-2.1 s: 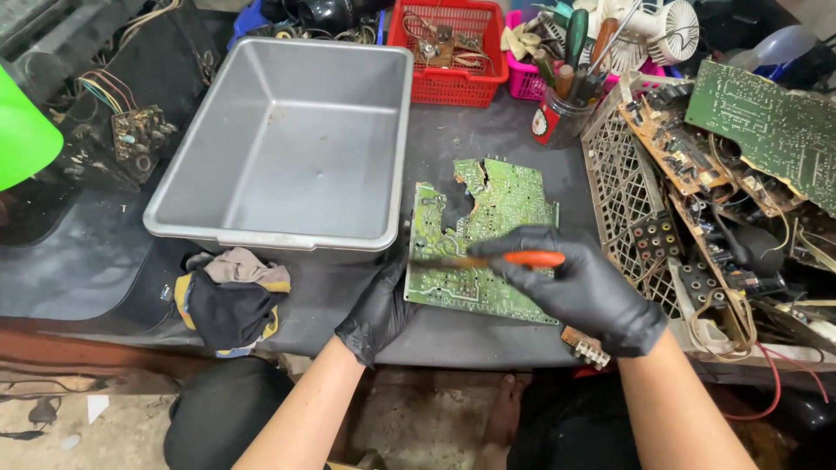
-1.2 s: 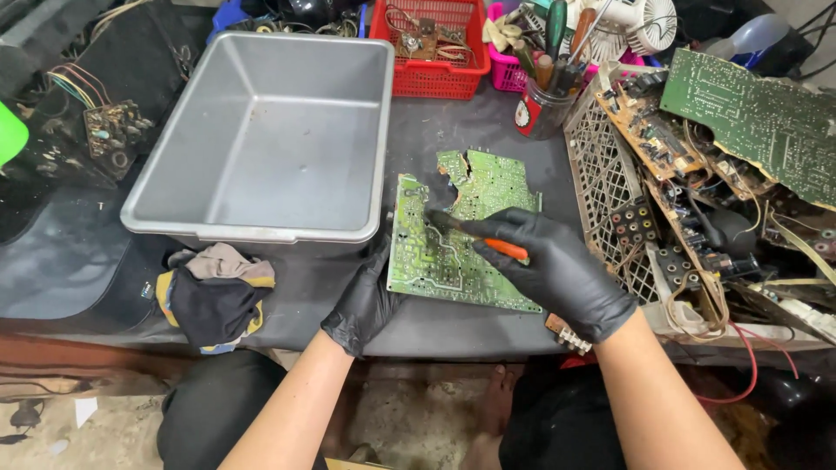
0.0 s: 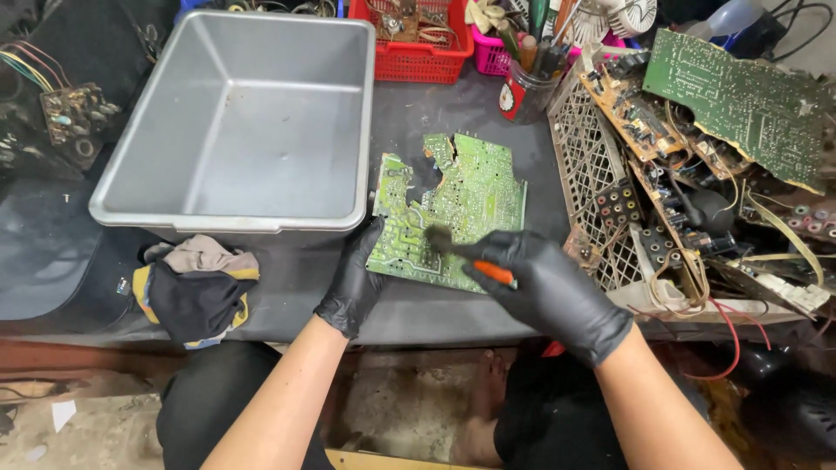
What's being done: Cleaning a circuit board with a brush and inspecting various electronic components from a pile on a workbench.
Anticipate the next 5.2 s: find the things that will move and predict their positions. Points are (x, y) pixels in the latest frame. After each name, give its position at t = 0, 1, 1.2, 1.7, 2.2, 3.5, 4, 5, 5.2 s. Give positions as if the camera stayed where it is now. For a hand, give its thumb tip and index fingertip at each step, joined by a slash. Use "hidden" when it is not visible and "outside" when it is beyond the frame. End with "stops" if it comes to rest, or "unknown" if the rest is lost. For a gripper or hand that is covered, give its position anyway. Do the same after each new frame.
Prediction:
orange-handled brush: (468, 255) (534, 286) (557, 268) (535, 266) (542, 233) (537, 214) (551, 205) (546, 186) (514, 187)
left hand: (384, 230)/(383, 214) (378, 228)/(375, 214) (379, 227)/(376, 213) (387, 249)/(380, 226) (392, 247)/(387, 221) (382, 251)/(389, 227) (375, 251)/(383, 228) (361, 253)/(380, 231) (388, 253)/(398, 226)
right hand: (469, 273)/(455, 264) (548, 278)/(547, 275) (572, 258)/(562, 253) (543, 258)/(538, 259) (538, 228)/(536, 223) (543, 203)/(535, 201) (551, 204)/(551, 198) (546, 176)/(546, 168) (528, 170)/(524, 172)

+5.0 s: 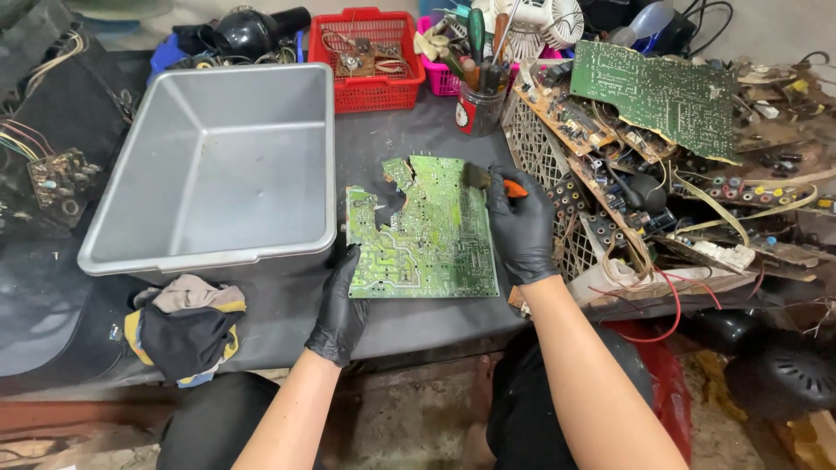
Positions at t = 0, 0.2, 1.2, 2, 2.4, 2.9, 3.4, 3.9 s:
orange-handled brush: (495, 184) (468, 189) (462, 162) (461, 229) (487, 222) (485, 204) (491, 261) (453, 226)
left hand: (339, 268)/(356, 246) (363, 265)/(370, 239) (345, 271)/(356, 249) (358, 274)/(365, 249) (357, 269)/(366, 245) (371, 265)/(372, 241) stops
right hand: (493, 175)/(492, 168) (478, 172)/(475, 175) (472, 151)/(466, 150) (451, 238)/(442, 225) (475, 232)/(474, 216) (479, 215)/(473, 197) (481, 277)/(473, 260) (449, 244)/(441, 227)

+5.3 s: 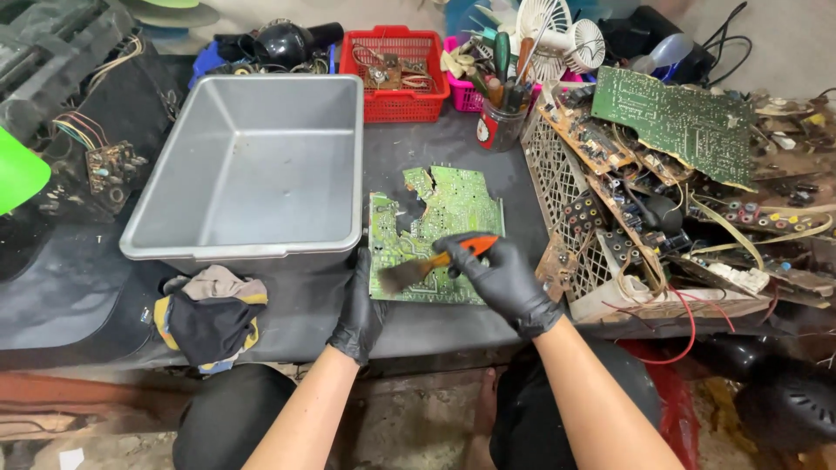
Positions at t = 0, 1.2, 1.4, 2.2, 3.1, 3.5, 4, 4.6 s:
orange-handled brush: (439, 261) (496, 170) (510, 196) (515, 204) stops
cracked light green and brown circuit board: (439, 238) (439, 239) (439, 238) (445, 233) (451, 224) (462, 195) (514, 171) (490, 184)
left hand: (363, 268)/(369, 250) (386, 260)/(374, 245) (395, 261)/(385, 242) (387, 254)/(375, 235) (416, 270)/(385, 223) (452, 261)/(399, 201) (558, 216)/(503, 138) (523, 193)/(492, 147)
right hand: (451, 244)/(446, 246) (491, 181)/(492, 159) (478, 216)/(494, 178) (439, 295)/(445, 223) (456, 275)/(450, 226) (446, 260)/(465, 207) (470, 236)/(512, 190) (475, 210)/(546, 191)

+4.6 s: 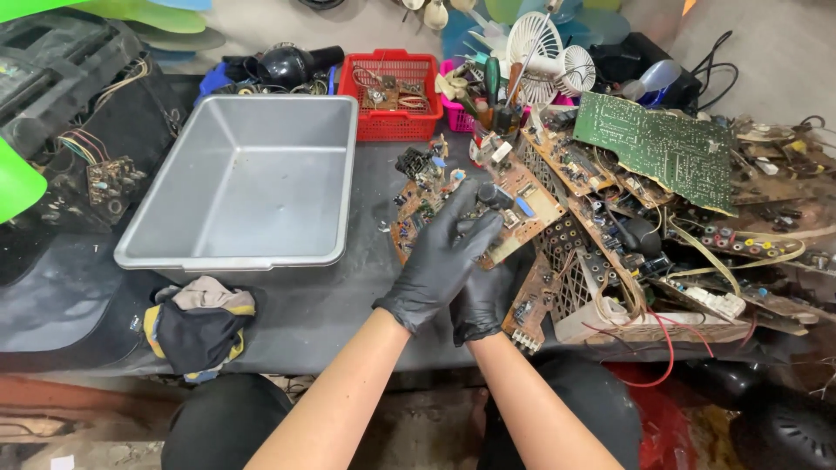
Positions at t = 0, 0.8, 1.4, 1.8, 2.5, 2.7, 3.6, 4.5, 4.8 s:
cracked light green and brown circuit board: (473, 209) (505, 210) (439, 96) (329, 136) (308, 187) (312, 191) (294, 183) (295, 205) (289, 201)
left hand: (500, 220)/(474, 174) (394, 290)/(400, 276) (409, 302)/(411, 285) (394, 304)/(395, 289) (373, 301)/(375, 293) (371, 307)/(369, 306) (374, 304)/(371, 308) (376, 317)/(370, 314) (381, 305)/(372, 311)
right hand: (460, 233)/(531, 216) (468, 251)/(494, 232) (421, 121)/(425, 121) (333, 120)/(331, 122) (323, 162)/(314, 156) (330, 159)/(322, 159) (283, 137)/(318, 112) (262, 162)/(289, 165) (240, 234)/(260, 174)

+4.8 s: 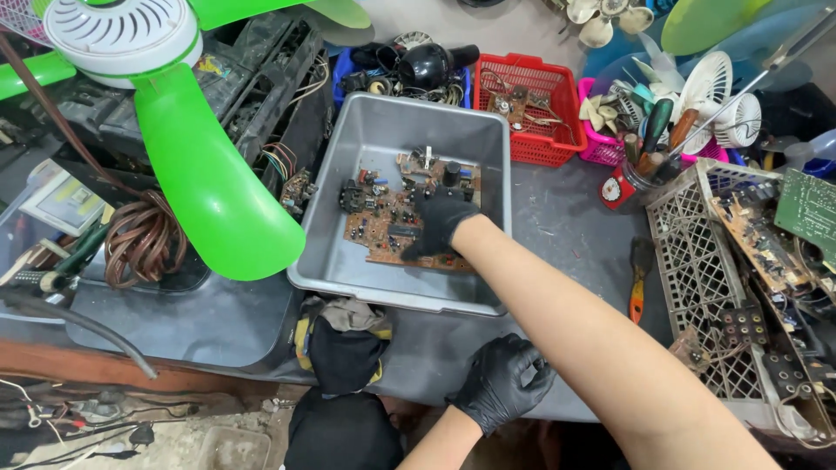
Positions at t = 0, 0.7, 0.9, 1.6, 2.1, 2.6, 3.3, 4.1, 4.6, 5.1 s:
right hand: (398, 258)/(410, 191) (415, 273)/(422, 193) (414, 270)/(425, 192) (381, 189)/(371, 168) (378, 174)/(372, 173) (386, 148)/(377, 145) (515, 280)/(512, 250) (556, 328)/(568, 283) (575, 377)/(561, 379) outside/(828, 290)

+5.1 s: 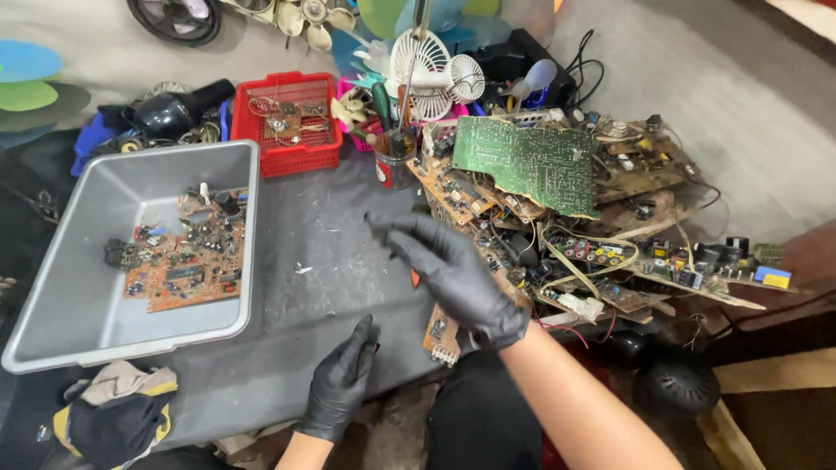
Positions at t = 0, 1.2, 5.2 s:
dark green circuit board: (528, 162) (505, 150) hidden
left hand: (367, 347)/(363, 323) (349, 380)/(320, 345) (430, 181)/(415, 198)
right hand: (390, 242)/(375, 224) (459, 178)/(480, 105) unknown

